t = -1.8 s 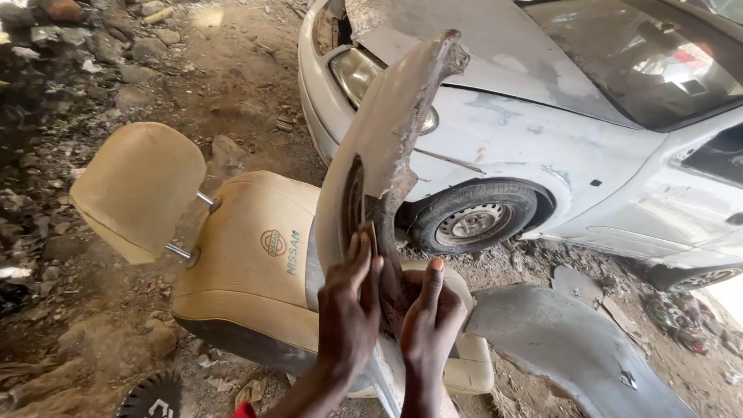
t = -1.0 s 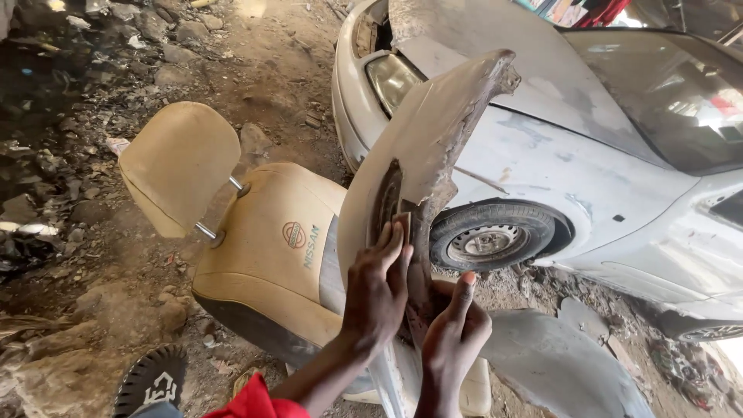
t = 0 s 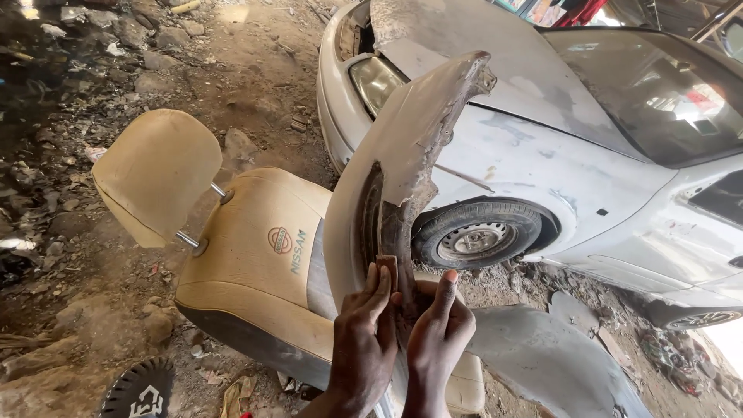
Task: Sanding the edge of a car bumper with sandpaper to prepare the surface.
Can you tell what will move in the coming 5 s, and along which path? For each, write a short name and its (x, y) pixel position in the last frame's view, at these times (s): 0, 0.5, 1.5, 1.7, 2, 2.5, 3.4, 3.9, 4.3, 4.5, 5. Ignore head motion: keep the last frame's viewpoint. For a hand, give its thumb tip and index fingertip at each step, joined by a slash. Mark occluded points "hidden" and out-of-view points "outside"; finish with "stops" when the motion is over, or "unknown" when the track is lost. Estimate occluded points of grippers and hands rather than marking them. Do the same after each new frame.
folded brown sandpaper: (387, 269) (384, 255) (388, 248) (392, 257) (396, 277) (405, 257) (401, 228) (331, 232) (376, 260) (386, 232) (390, 246)
left hand: (386, 310)/(387, 265) (393, 280)/(385, 243) (389, 293)/(386, 245) (389, 301)/(389, 249) (398, 320)/(391, 267) (383, 296)/(400, 256) (398, 260)/(395, 225) (342, 246)/(305, 210) (380, 297)/(365, 245) (388, 265)/(384, 227) (389, 297)/(390, 244)
right hand: (455, 272)/(400, 293) (454, 272)/(405, 289) (457, 271)/(403, 291) (458, 271)/(405, 284) (455, 272)/(403, 287) (454, 273)/(402, 300) (451, 275)/(425, 325) (457, 275)/(407, 282) (455, 271)/(406, 282) (456, 273)/(408, 283) (456, 270)/(403, 290)

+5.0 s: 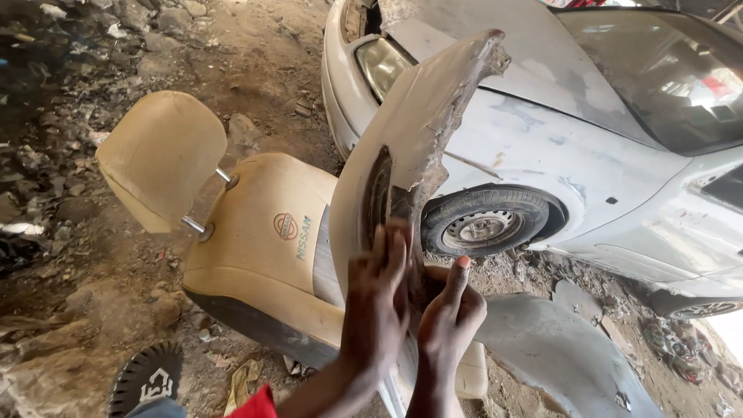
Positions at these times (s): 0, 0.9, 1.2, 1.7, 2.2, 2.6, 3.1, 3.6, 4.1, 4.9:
folded brown sandpaper: (398, 233) (332, 225) (337, 227) (402, 245) (401, 224) (396, 219) (393, 236) (399, 258) (395, 223) (394, 221)
left hand: (396, 284)/(398, 231) (334, 237)/(314, 224) (339, 239)/(327, 224) (412, 292)/(393, 241) (410, 254)/(398, 221) (405, 249)/(392, 215) (401, 284)/(390, 232) (412, 303)/(400, 254) (397, 256)/(392, 219) (399, 244)/(399, 213)
right hand: (467, 258)/(412, 277) (479, 259)/(429, 272) (472, 259)/(419, 272) (472, 256)/(417, 268) (470, 261)/(417, 271) (468, 259)/(414, 263) (468, 260)/(415, 269) (471, 257)/(414, 265) (468, 261)/(417, 269) (464, 261)/(420, 271)

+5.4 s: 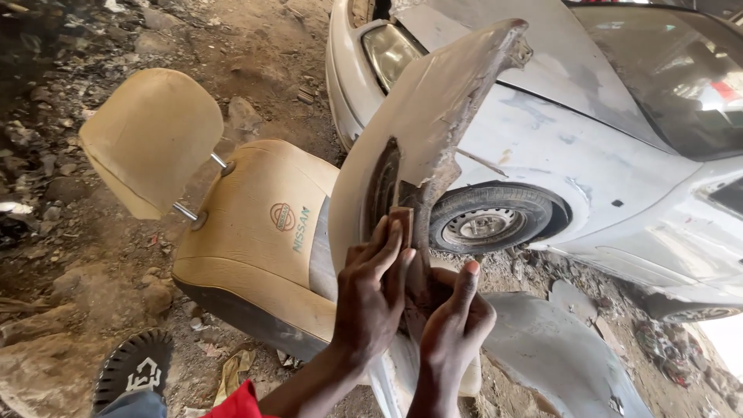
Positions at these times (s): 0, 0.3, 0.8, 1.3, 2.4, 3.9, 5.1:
grey car bumper: (398, 176) (398, 176) (396, 177) (396, 176) (398, 172) (427, 224) (448, 221)
folded brown sandpaper: (402, 223) (405, 220) (401, 221) (408, 259) (339, 202) (370, 204) (421, 237)
left hand: (410, 254)/(402, 219) (414, 255)/(404, 213) (410, 254)/(401, 218) (416, 310)/(402, 252) (333, 209)/(339, 201) (366, 213)/(374, 227) (419, 253)/(411, 212)
right hand: (474, 262)/(420, 270) (474, 262)/(418, 289) (472, 263)/(416, 278) (469, 261)/(414, 280) (473, 260)/(418, 274) (446, 299)/(454, 349) (441, 274)/(430, 289)

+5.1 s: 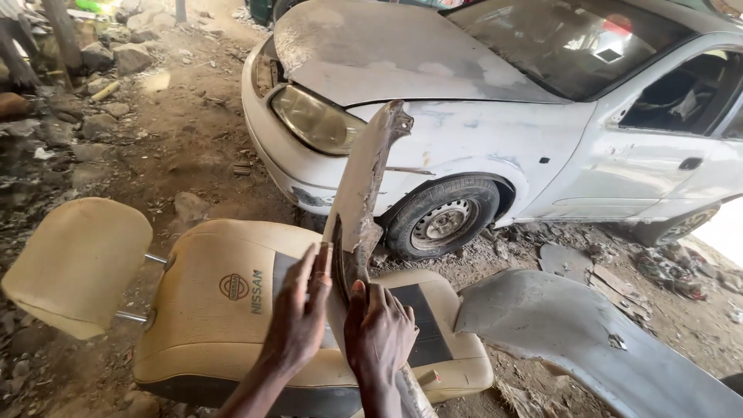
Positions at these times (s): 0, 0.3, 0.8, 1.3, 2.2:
folded brown sandpaper: (326, 260) (341, 263) (351, 248) (351, 248) (357, 251)
left hand: (324, 274)/(314, 243) (343, 286)/(333, 253) (352, 261)/(351, 242) (349, 263)/(347, 240) (360, 269)/(358, 245)
right hand: (359, 285)/(361, 301) (366, 286)/(368, 310) (370, 292)/(373, 307) stops

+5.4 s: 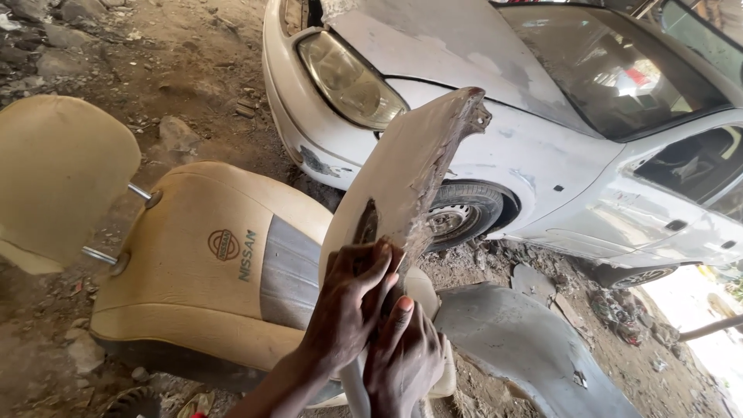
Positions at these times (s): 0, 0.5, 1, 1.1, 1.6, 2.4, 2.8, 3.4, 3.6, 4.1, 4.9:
grey car bumper: hidden hidden (378, 221) (382, 216) (379, 224) (382, 200) (381, 205) (374, 215) (374, 220) stops
folded brown sandpaper: (394, 255) (394, 238) (388, 258) (392, 244) (362, 237) (398, 227) (399, 228) (387, 243) (382, 251) (385, 257) (390, 257)
left hand: (399, 287)/(394, 245) (396, 258)/(394, 233) (389, 285)/(388, 254) (394, 266)/(393, 235) (366, 250)/(353, 222) (395, 248)/(401, 222) (393, 253)/(399, 228) (383, 259)/(388, 234) (380, 275)/(382, 246) (383, 273)/(385, 246) (384, 271)/(389, 252)

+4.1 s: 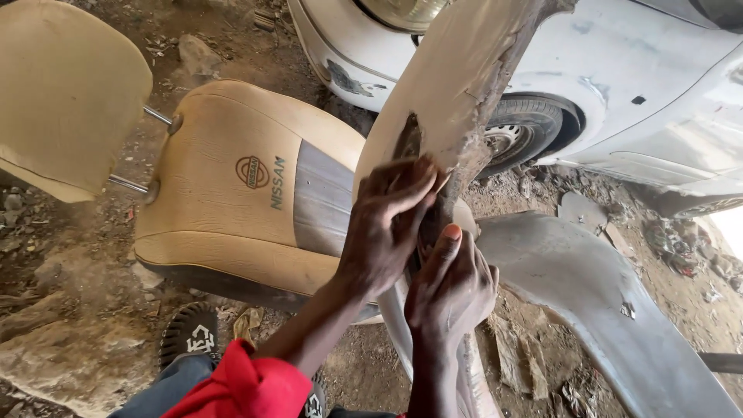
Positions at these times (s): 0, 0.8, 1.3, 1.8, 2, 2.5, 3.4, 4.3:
folded brown sandpaper: (439, 176) (444, 177) (443, 157) (437, 185) (456, 162) (439, 188) (449, 163) (438, 191)
left hand: (436, 195)/(438, 164) (437, 193)/(444, 171) (443, 188)/(449, 156) (431, 227)/(437, 180) (459, 218)/(453, 157) (432, 232)/(434, 188) (452, 214)/(437, 159) (438, 225)/(442, 183)

